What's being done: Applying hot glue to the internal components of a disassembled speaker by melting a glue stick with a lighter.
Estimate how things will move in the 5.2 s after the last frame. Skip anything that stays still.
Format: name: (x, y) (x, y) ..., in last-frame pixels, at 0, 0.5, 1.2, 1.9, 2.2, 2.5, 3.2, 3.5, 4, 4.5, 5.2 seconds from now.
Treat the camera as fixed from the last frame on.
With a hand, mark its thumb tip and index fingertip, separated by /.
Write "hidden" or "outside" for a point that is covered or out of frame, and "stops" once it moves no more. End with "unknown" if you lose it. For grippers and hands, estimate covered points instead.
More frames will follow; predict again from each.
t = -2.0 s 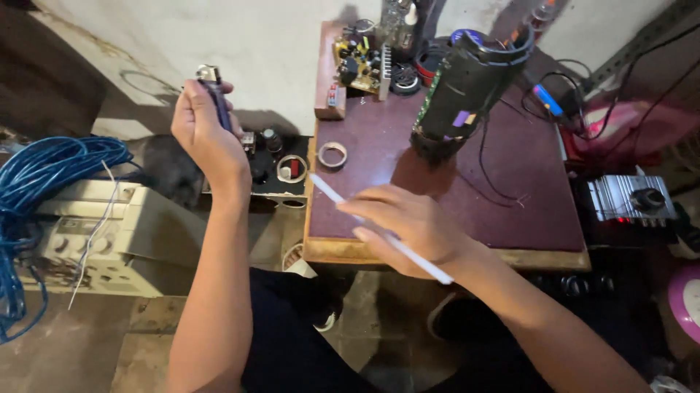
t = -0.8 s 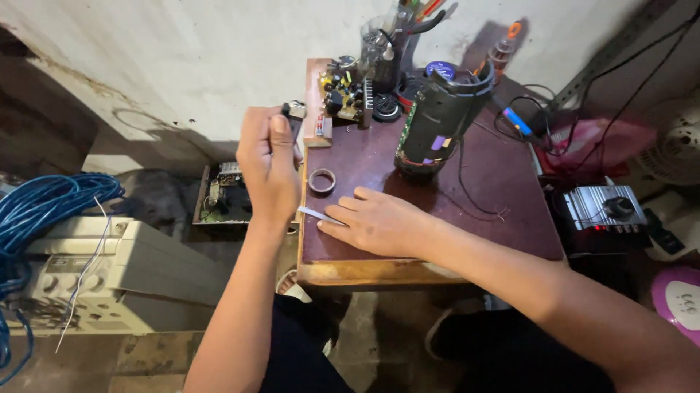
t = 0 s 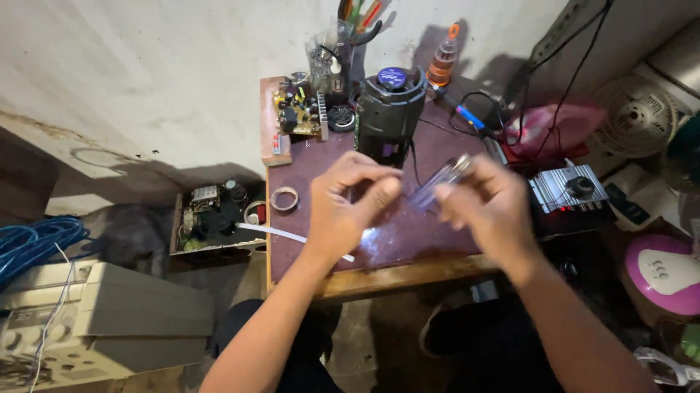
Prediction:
blue lighter: (439, 183) (460, 172) stops
black disassembled speaker with circuit boards: (388, 120) (388, 120) (386, 123) (428, 110) (445, 112) (442, 110) (426, 127) (420, 128) (417, 129) (428, 130) (419, 148)
left hand: (400, 181)/(399, 172) (337, 127)/(331, 106) (358, 206)/(340, 199) (386, 183)/(367, 171) (400, 187)/(380, 173) (390, 168)/(376, 173) (402, 168)/(355, 162) (398, 167)/(345, 158) (393, 165)/(342, 155) (395, 167)/(340, 138) (336, 147)/(328, 125)
right hand: (438, 189)/(444, 187) (464, 151)/(473, 145) (356, 110)/(416, 53) (459, 55)/(476, 65) (485, 50)/(495, 83) (485, 44)/(497, 85) (473, 78)/(483, 106) (465, 83)/(479, 108) (460, 84)/(477, 110) (484, 90)/(487, 109) (472, 175)/(480, 117)

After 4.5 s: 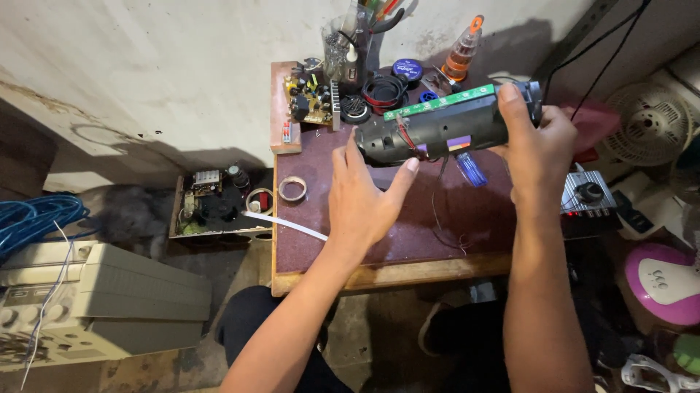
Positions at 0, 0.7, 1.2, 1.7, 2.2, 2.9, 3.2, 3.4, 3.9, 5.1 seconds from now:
black disassembled speaker with circuit boards: (446, 127) (435, 145) (441, 150) (455, 149) (449, 151) (452, 147) stops
left hand: (413, 164)/(355, 130) (353, 139)/(343, 115) (382, 145)/(354, 114) (414, 179)/(384, 135) (413, 186)/(383, 139) (421, 184)/(389, 133) stops
right hand: (510, 88)/(510, 109) (489, 176)/(500, 116) (502, 164)/(495, 120) (492, 148)/(520, 120) (480, 153)/(513, 125) stops

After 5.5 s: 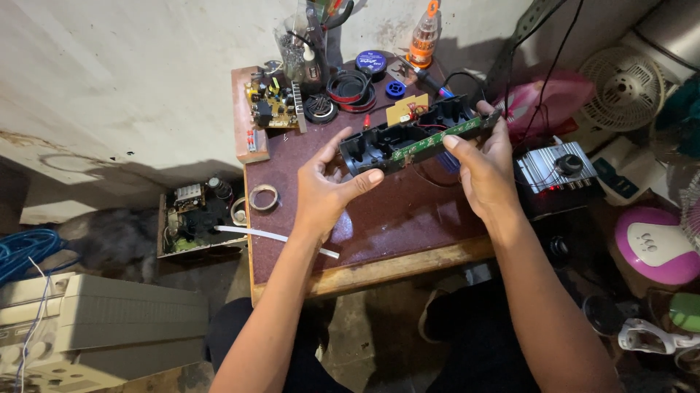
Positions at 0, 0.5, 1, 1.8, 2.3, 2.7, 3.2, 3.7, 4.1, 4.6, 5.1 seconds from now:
right hand: (443, 140)/(478, 104) (435, 142)/(497, 102) stops

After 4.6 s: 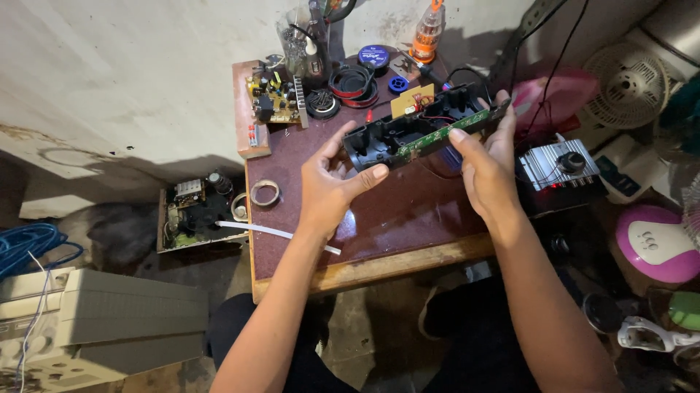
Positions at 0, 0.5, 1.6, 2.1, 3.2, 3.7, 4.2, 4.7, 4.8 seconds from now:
black disassembled speaker with circuit boards: (422, 129) (425, 130) (427, 133) (428, 132) (418, 145) (404, 133) stops
left hand: (393, 175)/(355, 123) (392, 177)/(355, 124) (395, 184)/(359, 130) (395, 184)/(361, 130) (343, 135)/(338, 117) (386, 168)/(312, 111) stops
right hand: (452, 134)/(502, 96) (452, 137)/(503, 96) (454, 141)/(506, 99) (453, 139)/(506, 98) (481, 131)/(455, 115) (473, 120)/(447, 140) stops

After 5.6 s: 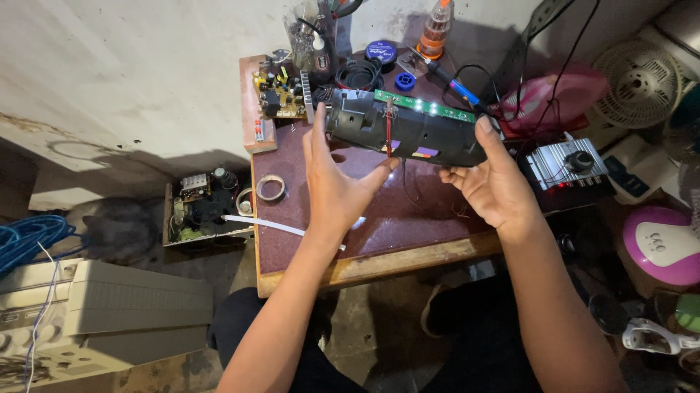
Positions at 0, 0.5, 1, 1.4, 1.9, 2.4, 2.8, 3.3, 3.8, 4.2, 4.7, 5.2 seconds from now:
left hand: (394, 168)/(317, 104) (392, 167)/(317, 102) (391, 167)/(315, 103) (394, 168)/(317, 103) (394, 168)/(317, 104) (392, 165)/(316, 101) (392, 166)/(316, 102) (393, 165)/(317, 103) (394, 166)/(316, 103) (396, 168)/(317, 103) (313, 132)/(313, 104) (267, 138)/(313, 99)
right hand: (482, 116)/(454, 139) (483, 116)/(454, 140) (482, 116)/(452, 140) (482, 116)/(451, 140) (484, 115)/(452, 139) (484, 115)/(453, 140) (484, 113)/(454, 140) (483, 114)/(454, 140) (484, 115)/(454, 140) (485, 114)/(454, 139) (478, 134)/(448, 135) (460, 182)/(470, 104)

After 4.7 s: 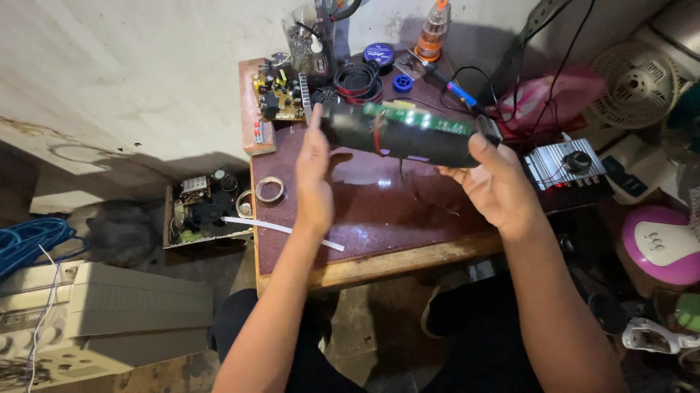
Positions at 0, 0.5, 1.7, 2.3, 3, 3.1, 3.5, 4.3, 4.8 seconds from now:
black disassembled speaker with circuit boards: (405, 133) (396, 136) (410, 177) (392, 185) (388, 188) (387, 189) (384, 192) (379, 182) (379, 182)
left hand: (312, 133)/(312, 106) (266, 139)/(311, 101) (278, 142)/(329, 106) (337, 175)/(322, 96) (332, 180)/(328, 102) (331, 179)/(327, 103) (332, 182)/(330, 104) (331, 122)/(334, 116) (343, 117)/(339, 114)
right hand: (475, 134)/(445, 136) (457, 182)/(467, 105) (436, 246)/(518, 183) (437, 240)/(467, 252) (445, 247)/(448, 271) (451, 253)/(445, 273) (443, 260)/(430, 282) (411, 226)/(404, 216) (409, 221)/(417, 194)

